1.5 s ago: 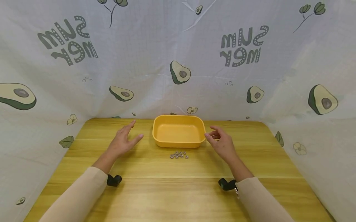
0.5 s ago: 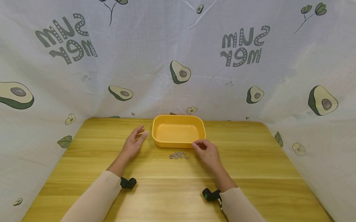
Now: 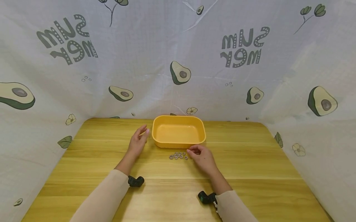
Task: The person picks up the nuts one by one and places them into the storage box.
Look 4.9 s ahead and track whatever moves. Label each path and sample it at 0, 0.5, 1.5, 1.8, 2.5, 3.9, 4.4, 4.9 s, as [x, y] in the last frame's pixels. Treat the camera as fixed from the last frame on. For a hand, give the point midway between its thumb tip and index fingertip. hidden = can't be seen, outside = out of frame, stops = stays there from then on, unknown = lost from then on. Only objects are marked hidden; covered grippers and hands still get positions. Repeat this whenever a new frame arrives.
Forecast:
small silver hex nut: [186, 158] [186, 158] [185, 157] [185, 156] [186, 152] [184, 133] [180, 128] [179, 130]
left hand: [153, 127] [155, 128] [161, 130] stops
right hand: [194, 152] [192, 156] [192, 160] [192, 158] [192, 155] [190, 134] [185, 129] [185, 130]

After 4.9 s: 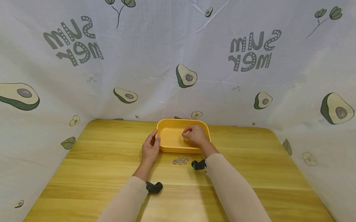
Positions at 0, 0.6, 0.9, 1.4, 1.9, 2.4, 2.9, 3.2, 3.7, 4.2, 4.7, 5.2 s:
small silver hex nut: [187, 158] [187, 158] [187, 158] [187, 158] [187, 158] [187, 158] [188, 159] [188, 159] [188, 159] [187, 154] [188, 143] [188, 132]
right hand: [189, 135] [190, 130] [190, 130] [192, 138] [192, 151] [192, 161] [194, 162] [194, 163] [194, 162] [193, 157] [194, 145] [194, 134]

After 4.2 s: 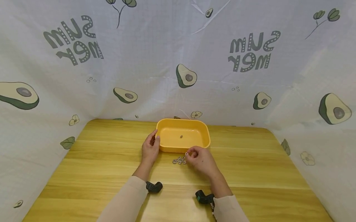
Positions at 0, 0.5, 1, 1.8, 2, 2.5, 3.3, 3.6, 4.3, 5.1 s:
small silver hex nut: [187, 154] [188, 142] [188, 132] [183, 133] [183, 133] [180, 144] stops
right hand: [193, 157] [194, 145] [194, 134] [189, 133] [189, 133] [189, 130] [188, 136] [188, 139] [190, 157] [191, 166]

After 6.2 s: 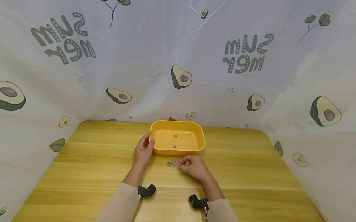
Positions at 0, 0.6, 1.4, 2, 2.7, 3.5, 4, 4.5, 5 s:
small silver hex nut: [179, 163] [181, 153] [182, 129] [179, 128] [177, 131] [172, 140] stops
right hand: [186, 167] [187, 156] [188, 132] [185, 129] [183, 132] [184, 128] [181, 131] [181, 141] [183, 152]

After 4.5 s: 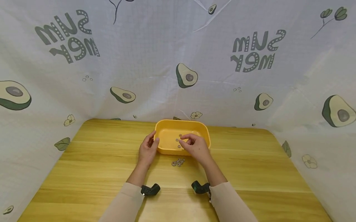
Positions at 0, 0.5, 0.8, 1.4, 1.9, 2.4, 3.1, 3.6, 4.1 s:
small silver hex nut: [183, 160] [183, 160] [183, 160] [183, 160] [183, 162] [184, 162] [186, 154] [185, 136] [181, 136]
right hand: [186, 141] [188, 153] [189, 161] [189, 164] [190, 165] [190, 167] [192, 157] [191, 139] [188, 139]

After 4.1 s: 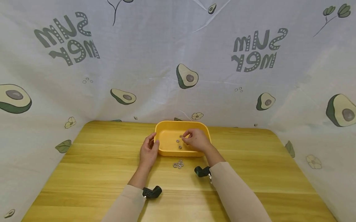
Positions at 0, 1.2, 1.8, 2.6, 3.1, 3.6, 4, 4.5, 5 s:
right hand: [189, 140] [190, 135] [190, 143] [189, 165] [189, 167] [188, 168] [189, 169] [189, 169] [190, 165]

